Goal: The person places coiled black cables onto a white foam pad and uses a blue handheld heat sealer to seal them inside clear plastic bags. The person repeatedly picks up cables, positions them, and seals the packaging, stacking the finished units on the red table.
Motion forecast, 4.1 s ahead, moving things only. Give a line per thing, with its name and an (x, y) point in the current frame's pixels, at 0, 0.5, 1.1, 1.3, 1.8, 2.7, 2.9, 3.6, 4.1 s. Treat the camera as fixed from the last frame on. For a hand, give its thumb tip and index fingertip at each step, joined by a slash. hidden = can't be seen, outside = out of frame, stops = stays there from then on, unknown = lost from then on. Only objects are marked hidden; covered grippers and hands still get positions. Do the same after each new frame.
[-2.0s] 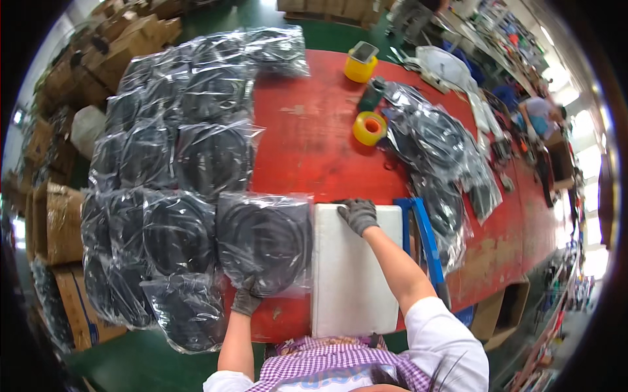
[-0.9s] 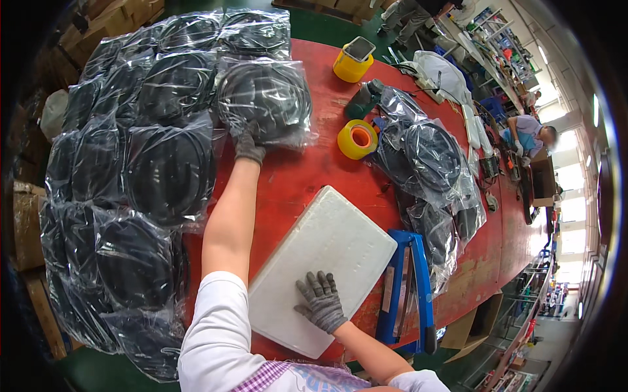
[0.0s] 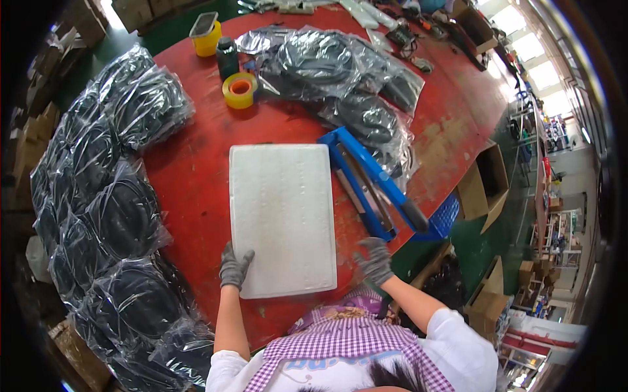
white foam pad: (282, 219) (314, 232) (308, 234) (317, 232) (311, 226) stops
coiled black cable in clear bag: (368, 120) (368, 120) (368, 120) (365, 122) (424, 103) (385, 236) (352, 215) (339, 209) (323, 211)
left hand: (252, 254)/(231, 242) (304, 292)/(284, 274) (304, 289)/(282, 279) (318, 279)/(301, 273) (363, 245)/(358, 239) (341, 244)/(341, 236) (314, 218)/(312, 218) (300, 231)/(299, 231) (293, 235)/(293, 236)
right hand: (357, 254)/(364, 242) (376, 238)/(376, 221) (383, 156)/(381, 165) (370, 148)/(369, 157) (420, 96)/(410, 106) (417, 242)/(411, 241) (401, 217)/(404, 216) (361, 144)/(361, 139) (388, 231)/(388, 209)

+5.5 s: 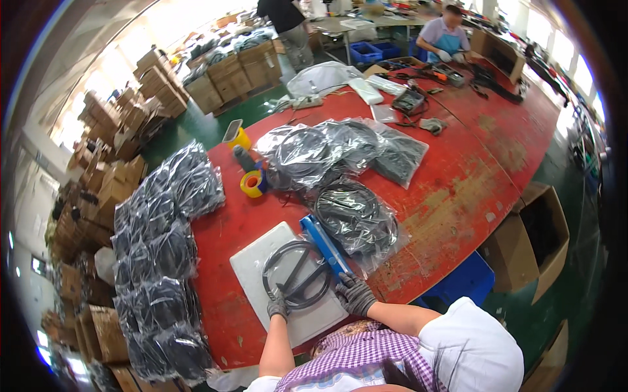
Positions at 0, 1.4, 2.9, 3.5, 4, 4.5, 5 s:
coiled black cable in clear bag: (297, 274) (290, 275) (237, 322) stops
coiled black cable in clear bag: (348, 208) (348, 208) (282, 254) (315, 292) (307, 279) stops
left hand: (281, 290)/(280, 294) (282, 307)/(280, 300) (265, 313)/(286, 310) (283, 295)/(289, 297) (276, 284)/(282, 285) stops
right hand: (342, 295)/(341, 288) (356, 277)/(354, 273) (253, 255)/(268, 273) (361, 303)/(367, 312) (335, 248)/(349, 239) (328, 234)/(334, 233) (328, 232)/(334, 232)

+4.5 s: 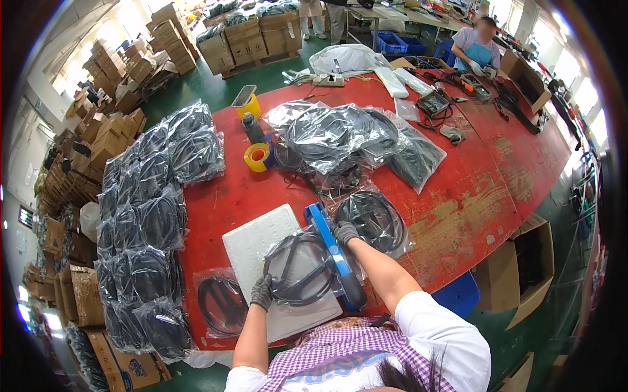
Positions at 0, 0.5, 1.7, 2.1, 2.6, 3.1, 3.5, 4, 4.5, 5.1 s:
coiled black cable in clear bag: (300, 269) (300, 267) (297, 263) (297, 263) (295, 264) (269, 277) (219, 305) stops
coiled black cable in clear bag: (370, 222) (370, 222) (370, 222) (370, 222) (370, 222) (370, 222) (370, 222) (374, 223) (302, 233) (307, 301)
left hand: (269, 275)/(272, 276) (268, 274)/(272, 275) (262, 288)/(258, 285) (301, 302)/(302, 301) (315, 281)/(319, 281) (273, 294)/(268, 290) (203, 307)/(201, 306) (207, 308)/(199, 303) (268, 274)/(292, 274) (276, 296)/(280, 292)
right hand: (331, 225)/(338, 224) (332, 223)/(337, 224) (347, 294)/(343, 278) (348, 294)/(343, 279) (348, 292)/(344, 278) (380, 264)/(373, 267) (373, 256)/(364, 265) (374, 245)/(371, 248) (305, 239)/(306, 254) (355, 315)/(358, 319)

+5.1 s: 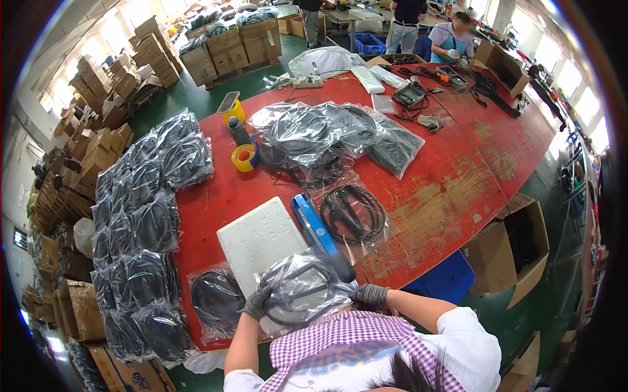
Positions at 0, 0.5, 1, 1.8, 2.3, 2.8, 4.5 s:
coiled black cable in clear bag: (299, 288) (284, 258) (285, 258) (286, 256) (285, 259) (241, 285) (214, 298)
coiled black cable in clear bag: (352, 214) (352, 214) (352, 214) (352, 214) (352, 214) (352, 214) (296, 271)
left hand: (270, 287)/(273, 284) (260, 258)/(261, 255) (253, 257)/(259, 256) (254, 263)/(260, 265) (262, 265)/(265, 267) (227, 306)/(227, 299) (267, 272)/(268, 270)
right hand: (347, 298)/(352, 302) (340, 247)/(344, 240) (334, 279)/(332, 270) (335, 277)/(332, 271) (346, 248)/(344, 236) (355, 249)/(355, 254) (348, 278)/(348, 281)

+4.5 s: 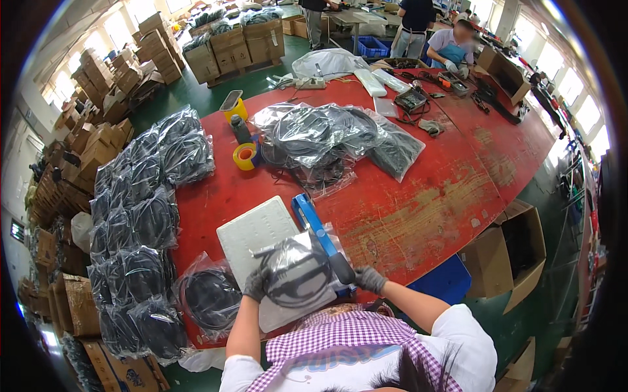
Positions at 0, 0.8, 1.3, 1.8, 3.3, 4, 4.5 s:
coiled black cable in clear bag: (296, 270) (286, 253) (286, 254) (284, 255) (208, 300) stops
coiled black cable in clear bag: (306, 127) (306, 127) (306, 127) (306, 127) (306, 127) (306, 129) (267, 252)
left hand: (266, 271)/(267, 268) (260, 257)/(257, 255) (265, 293)/(264, 291) (295, 276)/(302, 276) (217, 257)/(208, 241) (211, 303)/(224, 304) (242, 277)/(266, 267)
right hand: (347, 279)/(347, 282) (333, 278)/(334, 260) (335, 277)/(335, 261) (336, 275)/(335, 260) (352, 205)/(351, 210) (299, 134)/(306, 139) (276, 205)/(285, 221)

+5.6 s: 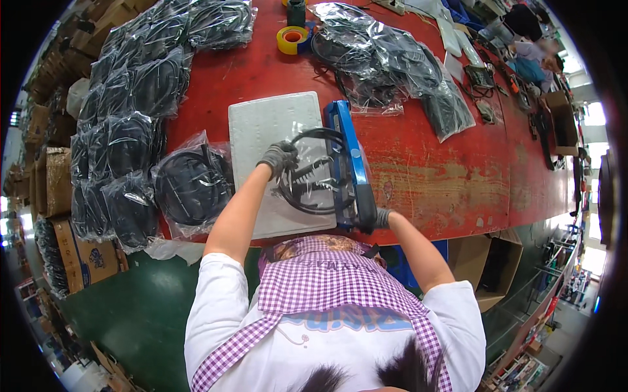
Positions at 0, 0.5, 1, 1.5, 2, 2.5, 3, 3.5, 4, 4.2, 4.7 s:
coiled black cable in clear bag: (316, 171) (307, 159) (298, 160) (298, 160) (299, 157) (294, 186) (208, 189) (189, 191) (197, 169) (198, 137) (230, 81)
left hand: (298, 153)/(298, 152) (273, 149)/(272, 149) (267, 157)/(262, 156) (268, 178)/(267, 179) (268, 171)/(264, 174) (286, 214)/(289, 211) (224, 228)/(221, 217) (198, 228)/(202, 225) (186, 198)/(195, 193) (184, 165)/(193, 162) (211, 102)/(217, 100)
right hand: (358, 228)/(357, 227) (371, 179)/(375, 178) (341, 204)/(353, 183) (345, 201)/(352, 183) (346, 200)/(353, 181) (348, 234)/(345, 232) (242, 198)/(243, 199) (221, 185)/(242, 174) (235, 179)/(236, 187) (233, 151)/(234, 156) (264, 98)/(259, 102)

